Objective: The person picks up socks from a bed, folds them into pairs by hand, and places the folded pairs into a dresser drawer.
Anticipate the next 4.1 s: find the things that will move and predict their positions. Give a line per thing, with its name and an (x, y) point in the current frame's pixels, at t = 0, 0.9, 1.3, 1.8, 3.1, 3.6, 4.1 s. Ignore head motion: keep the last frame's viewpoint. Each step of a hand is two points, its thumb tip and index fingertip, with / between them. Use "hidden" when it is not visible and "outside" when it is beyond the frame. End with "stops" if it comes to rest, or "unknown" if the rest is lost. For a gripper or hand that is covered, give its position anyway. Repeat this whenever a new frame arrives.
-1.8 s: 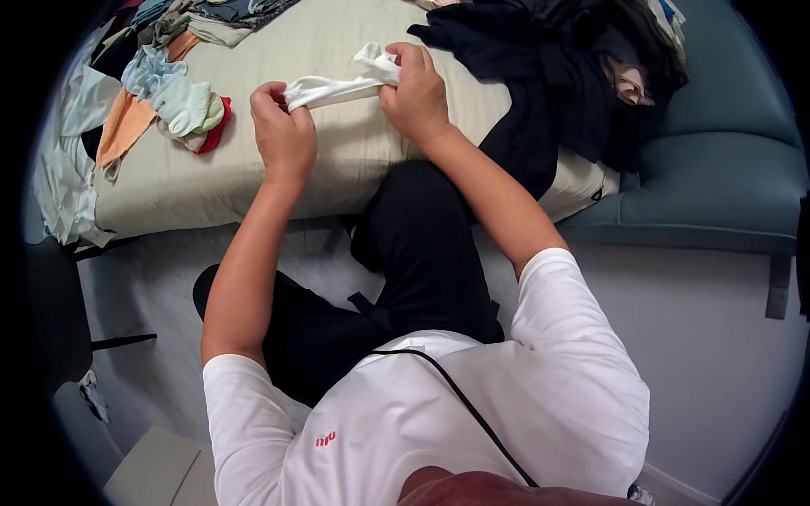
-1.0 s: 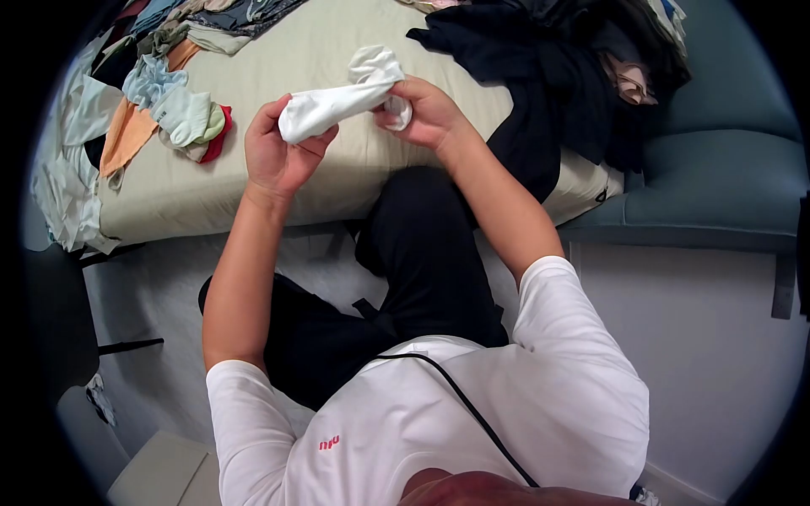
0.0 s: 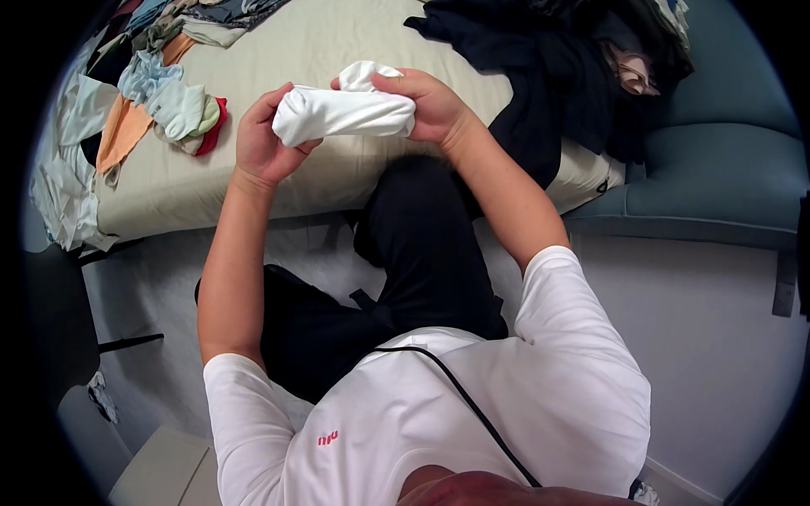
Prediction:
pair of white socks: (346, 110) (354, 102) (358, 105) (388, 77) (334, 118) (337, 117) (341, 106)
left hand: (283, 87)/(304, 90) (333, 133)/(333, 130) (330, 135)/(339, 126) (354, 98)/(349, 83) (324, 120)/(311, 127) (328, 118)/(314, 126) (328, 112)/(322, 117)
right hand: (375, 72)/(343, 82) (409, 48)/(397, 47) (375, 102)/(378, 77) (386, 59)/(366, 67) (340, 115)/(333, 106) (340, 116)/(336, 106) (331, 101)/(331, 89)

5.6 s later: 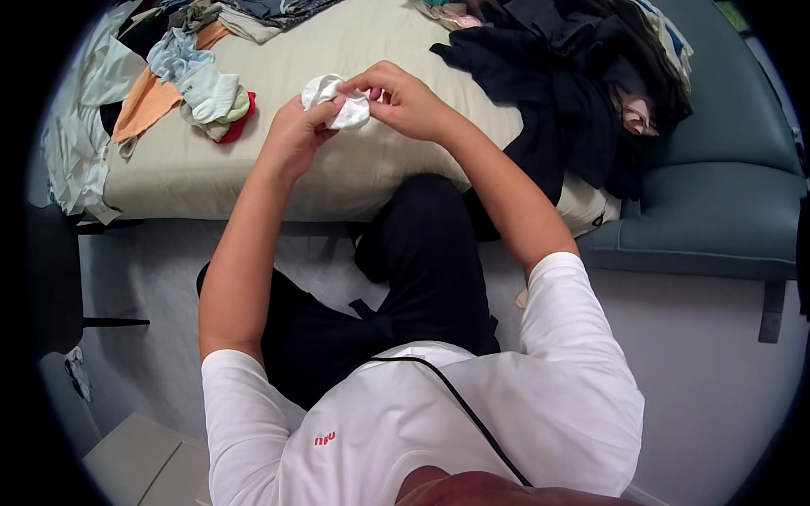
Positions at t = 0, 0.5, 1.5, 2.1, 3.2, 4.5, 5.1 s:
pair of white socks: (337, 104) (336, 105) (361, 125) (341, 110) (354, 122) hidden (230, 93)
left hand: (338, 98)/(338, 91) (341, 97)/(340, 89) (340, 125)/(334, 108) (353, 114)/(325, 111) (340, 113)/(333, 105) (221, 77)/(214, 70) (225, 72)/(214, 54)
right hand: (364, 106)/(348, 97) (368, 145)/(367, 128) (395, 144)/(402, 139) (363, 108)/(377, 106) (377, 115)/(369, 125) (222, 108)/(219, 100) (223, 103)/(227, 63)

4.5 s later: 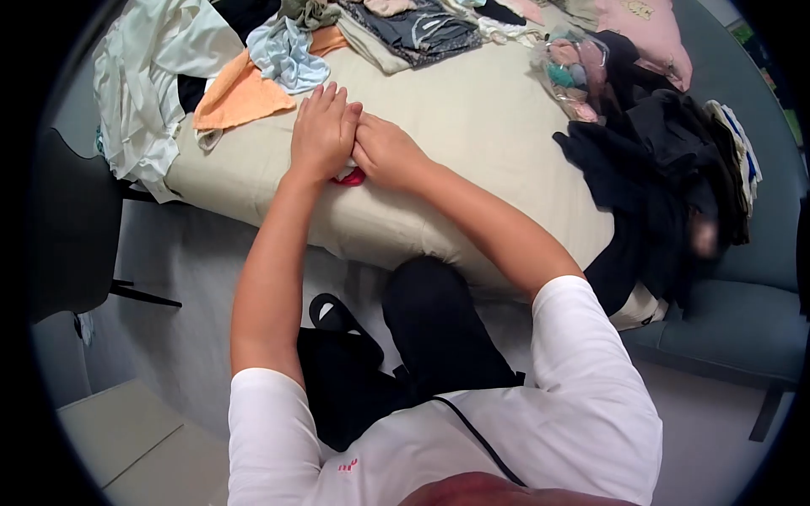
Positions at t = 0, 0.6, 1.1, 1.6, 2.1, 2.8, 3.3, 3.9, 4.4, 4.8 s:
pair of white socks: hidden (364, 134) (383, 145) (368, 128) (357, 143) (337, 204) outside outside (225, 358) (277, 205)
stack of pale green, beige and red socks: (348, 175) (348, 175) (348, 175) (348, 175) (354, 146) (315, 185) (252, 499) (258, 500) (191, 330) (263, 165)
left hand: (355, 108)/(340, 92) (363, 107)/(348, 76) (385, 106)/(363, 57) (449, 173)/(450, 151) (332, 114)/(322, 144) (306, 165)/(304, 163) (245, 497)/(225, 468) outside/(245, 495) (185, 322)/(185, 299) (269, 170)/(268, 159)
right hand: (351, 147)/(345, 133) (361, 148)/(371, 100) (382, 139)/(401, 101) (426, 107)/(411, 102) (343, 125)/(364, 128) (320, 167)/(307, 163) (316, 165)/(296, 184) (245, 290)/(238, 266) (204, 334)/(195, 316) (278, 188)/(261, 175)

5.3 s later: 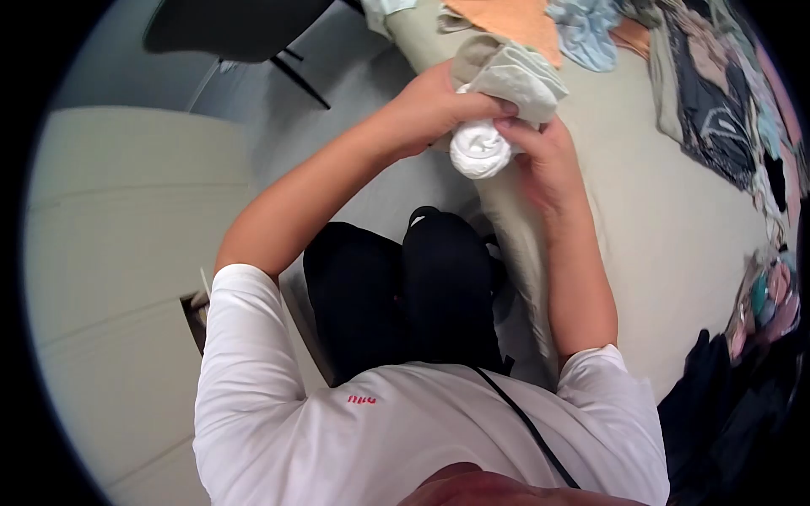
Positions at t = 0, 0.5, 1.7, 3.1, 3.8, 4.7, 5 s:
pair of white socks: (480, 148) (485, 140) (405, 196) (172, 287) (193, 301) stops
stack of pale green, beige and red socks: (505, 99) (497, 95) (393, 157) (178, 285) (208, 296) (224, 298) (220, 300)
left hand: (509, 108)/(517, 87) (287, 162)/(302, 166) (377, 420)/(375, 421) (161, 292)/(167, 279) (204, 294)/(207, 289) (209, 298)/(199, 297) (212, 297)/(200, 298)
right hand: (500, 122)/(503, 91) (505, 113)/(498, 81) (444, 154)/(450, 116) (163, 288)/(171, 280) (197, 290)/(194, 289) (222, 293)/(205, 294) (218, 294)/(205, 293)

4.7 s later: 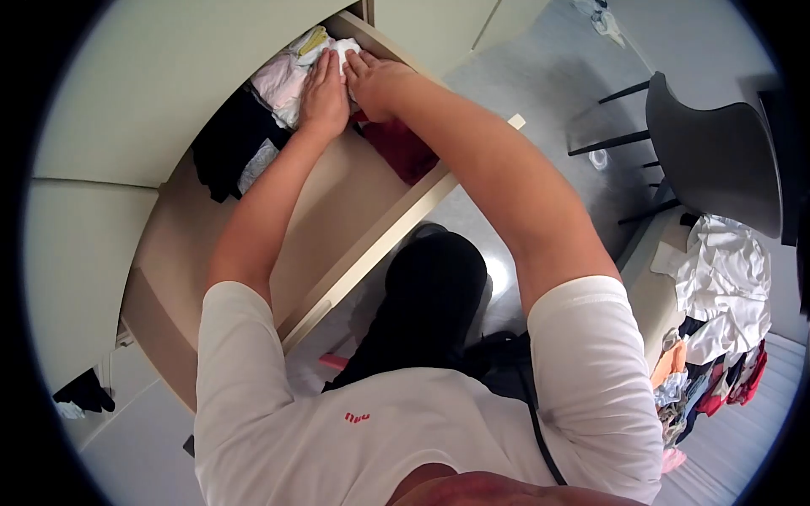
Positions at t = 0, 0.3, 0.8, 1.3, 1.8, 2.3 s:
pair of white socks: (344, 54) (346, 52) (359, 73) (355, 52) (357, 54) (363, 64)
stack of pale green, beige and red socks: (356, 111) (354, 107) (367, 101) stops
left hand: (343, 75)/(333, 50) (344, 81)/(333, 52) (343, 71)/(330, 45) (373, 59)/(324, 51) (366, 56)/(306, 50) (364, 49)/(294, 52)
right hand: (366, 106)/(345, 65) (377, 110)/(357, 70) (466, 123)/(447, 74) (524, 155)/(500, 106) (515, 167)/(483, 115) (514, 171)/(488, 120)

